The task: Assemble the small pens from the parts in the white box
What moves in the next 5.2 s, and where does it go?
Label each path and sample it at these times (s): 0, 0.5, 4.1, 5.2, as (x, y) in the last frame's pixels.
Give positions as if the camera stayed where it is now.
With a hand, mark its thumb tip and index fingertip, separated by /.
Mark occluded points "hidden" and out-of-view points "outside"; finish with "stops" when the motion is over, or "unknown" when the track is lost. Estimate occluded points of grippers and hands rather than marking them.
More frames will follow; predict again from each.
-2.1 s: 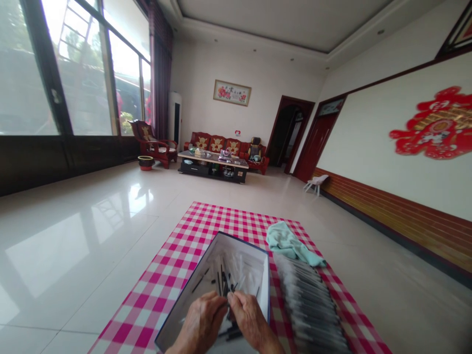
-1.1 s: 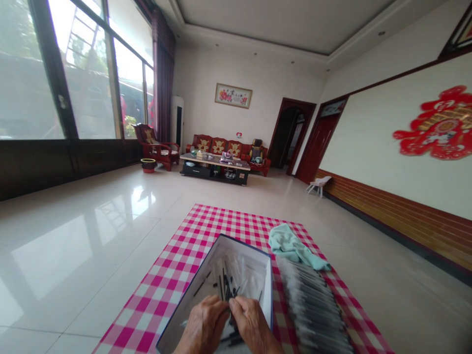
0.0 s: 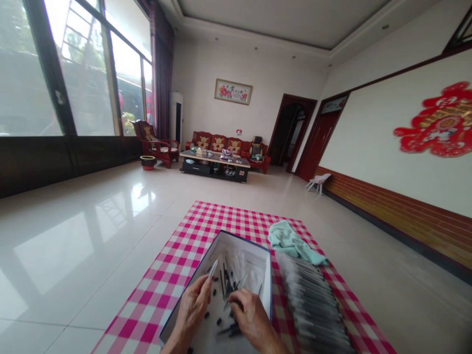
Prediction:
clear pen barrel: (212, 270) (211, 285) (223, 300) (224, 299)
left hand: (213, 277)/(215, 287) (210, 293)/(212, 300) (219, 308)/(217, 324) (218, 310)/(216, 320)
right hand: (235, 302)/(227, 304) (240, 293)/(231, 293) (227, 298)/(225, 290) (222, 307)/(221, 295)

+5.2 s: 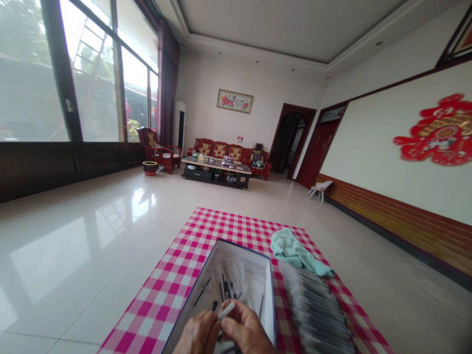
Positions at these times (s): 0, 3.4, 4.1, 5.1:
clear pen barrel: (226, 311) (222, 291) (219, 295) (226, 301)
left hand: (220, 322)/(218, 334) (211, 308)/(214, 297) (211, 307)/(217, 311) (229, 304)/(234, 295)
right hand: (225, 319)/(223, 306) (239, 315)/(229, 311) (246, 288)/(240, 276) (234, 292)/(228, 300)

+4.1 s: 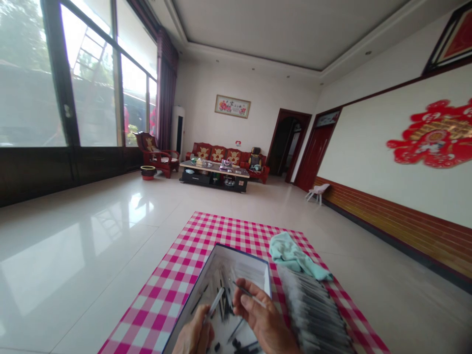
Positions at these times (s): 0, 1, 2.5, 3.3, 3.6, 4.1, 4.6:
clear pen barrel: (216, 302) (223, 308) hidden hidden hidden hidden hidden
left hand: (208, 315)/(214, 319) (226, 311)/(232, 302) (214, 315)/(217, 311) (220, 319)/(222, 316) (219, 319)/(222, 316) (218, 323)/(223, 330) (217, 323)/(222, 329)
right hand: (243, 294)/(237, 282) (231, 298)/(225, 307) (224, 342)/(217, 334) (224, 313)/(221, 310) (222, 316)/(220, 314) (226, 311)/(226, 328) (227, 312)/(227, 329)

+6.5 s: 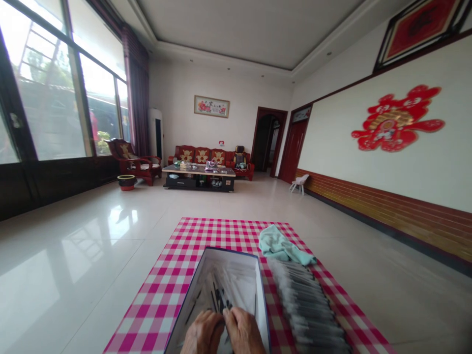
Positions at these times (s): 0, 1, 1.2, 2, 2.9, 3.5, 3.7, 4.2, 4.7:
clear pen barrel: hidden (198, 301) (202, 302) hidden (208, 300) (223, 312) stops
left hand: (222, 322)/(225, 324) (205, 297)/(205, 312) (204, 296)/(209, 305) unknown
right hand: (227, 307)/(227, 328) (224, 305)/(224, 336) (229, 301)/(223, 333) (248, 296)/(240, 294) (237, 279)/(233, 278) (234, 296)/(229, 301) (234, 297)/(227, 302) (230, 306)/(223, 304) (227, 300)/(222, 299)

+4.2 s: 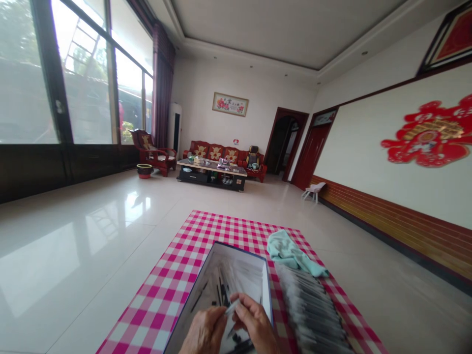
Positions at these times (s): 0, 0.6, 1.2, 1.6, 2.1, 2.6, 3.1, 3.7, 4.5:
clear pen barrel: (230, 310) (229, 306) (231, 301) (233, 299) (305, 281) hidden hidden hidden hidden
left hand: (227, 312)/(229, 325) (224, 314)/(227, 322) (224, 312)/(231, 307) (227, 313)/(233, 296) (219, 306)/(222, 292) (218, 309)/(223, 296) (216, 306)/(221, 299) (216, 309)/(222, 306) (216, 311)/(223, 311)
right hand: (237, 302)/(230, 299) (234, 296)/(228, 294) (232, 298)/(229, 290) (229, 299)/(223, 294) (317, 298)/(305, 288) (319, 330)/(302, 316) (278, 305)/(267, 302) (258, 305)/(249, 305) (257, 308)/(252, 312)

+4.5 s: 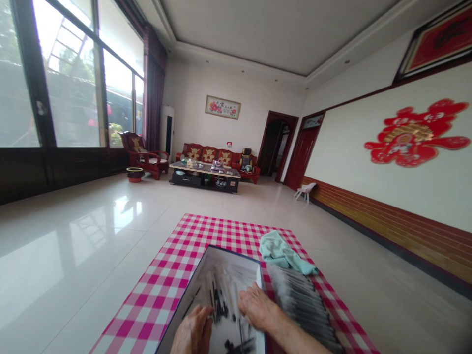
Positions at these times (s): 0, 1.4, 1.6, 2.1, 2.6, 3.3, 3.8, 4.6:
clear pen barrel: hidden (193, 298) (196, 299) (199, 301) (200, 300) (207, 310) (212, 311) (211, 313)
left hand: (208, 316)/(215, 315) (201, 295)/(201, 310) (202, 296)/(203, 306) (202, 298)/(205, 304) (203, 299)/(207, 300) (212, 308)/(215, 302) (215, 313)/(218, 306) (216, 314)/(218, 306)
right hand: (249, 310)/(244, 314) (223, 317)/(212, 317) (225, 291)/(218, 293) (206, 273)/(209, 266) (207, 265)/(210, 263) (240, 268)/(242, 264) (241, 270)/(243, 265) (239, 272)/(241, 268)

